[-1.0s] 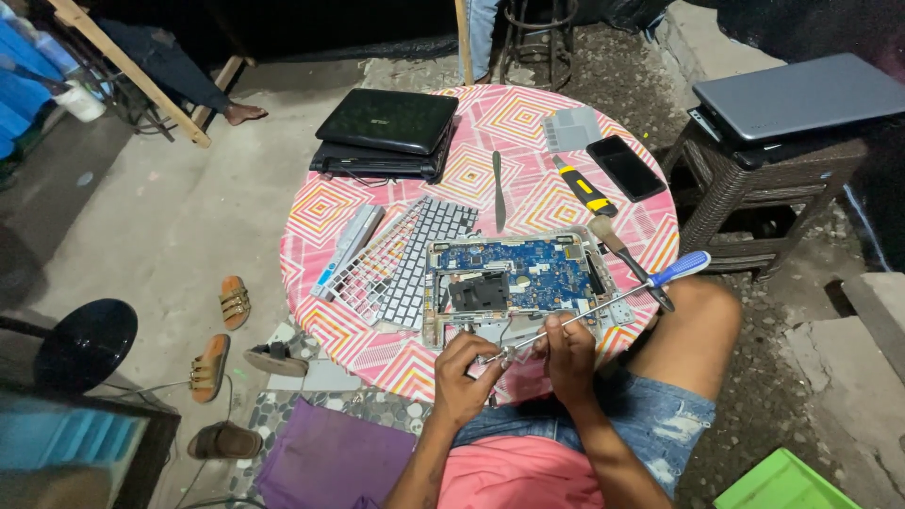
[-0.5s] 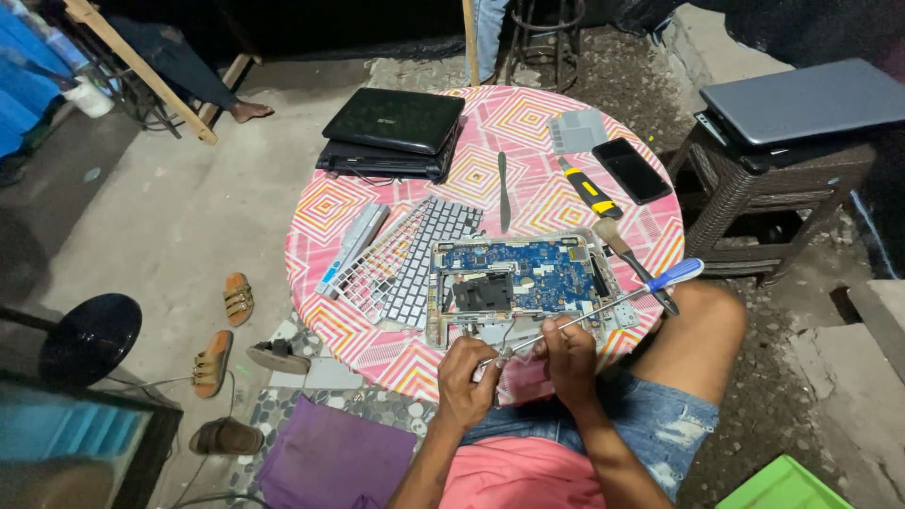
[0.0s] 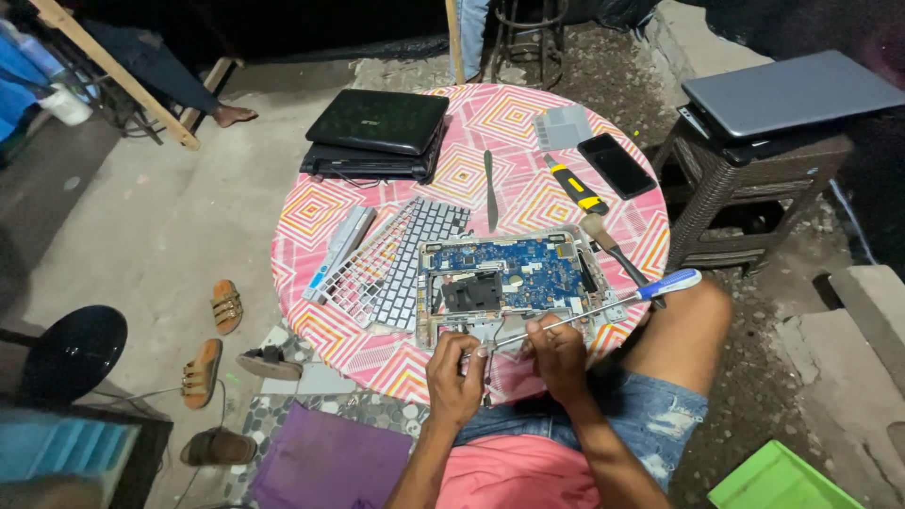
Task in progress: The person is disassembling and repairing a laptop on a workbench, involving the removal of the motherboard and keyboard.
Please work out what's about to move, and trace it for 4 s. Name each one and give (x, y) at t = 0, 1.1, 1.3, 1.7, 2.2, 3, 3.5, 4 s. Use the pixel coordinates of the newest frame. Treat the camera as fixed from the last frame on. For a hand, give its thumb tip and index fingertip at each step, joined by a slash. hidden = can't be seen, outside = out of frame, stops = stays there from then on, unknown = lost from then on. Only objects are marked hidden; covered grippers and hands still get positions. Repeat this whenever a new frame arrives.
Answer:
long screwdriver with blue and white handle: (598, 310) (581, 323) (583, 322) (589, 321) (585, 332) (591, 321) stops
left hand: (478, 347)/(478, 350) (448, 348)/(455, 353) (454, 348)/(458, 350) (456, 349)/(460, 348) (448, 348)/(452, 352) (459, 345)/(463, 352) (466, 354)/(465, 342) (468, 358)/(468, 341)
right hand: (531, 323)/(529, 348) (519, 340)/(509, 346) (520, 336)/(509, 351) (519, 338)/(511, 339) (513, 349)/(503, 349) (528, 338)/(519, 338) stops

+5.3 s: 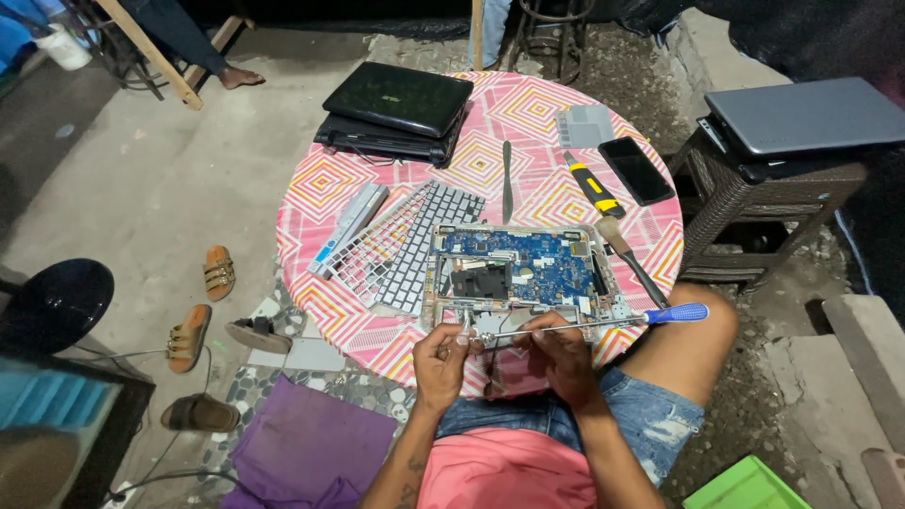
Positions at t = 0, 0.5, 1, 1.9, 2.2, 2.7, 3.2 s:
long screwdriver with blue and white handle: (602, 324) (597, 319) (603, 319) (598, 305) (599, 307) (605, 308) (613, 299)
small metal laptop part with black wire: (481, 339) (484, 341) (486, 343) (486, 349) (485, 346) (489, 342) (501, 342)
left hand: (465, 336)/(474, 333) (471, 337)/(476, 333) (486, 338)/(478, 330) (478, 333)/(479, 344) (469, 329)/(481, 341) (485, 337)/(481, 333) (497, 343)/(496, 342)

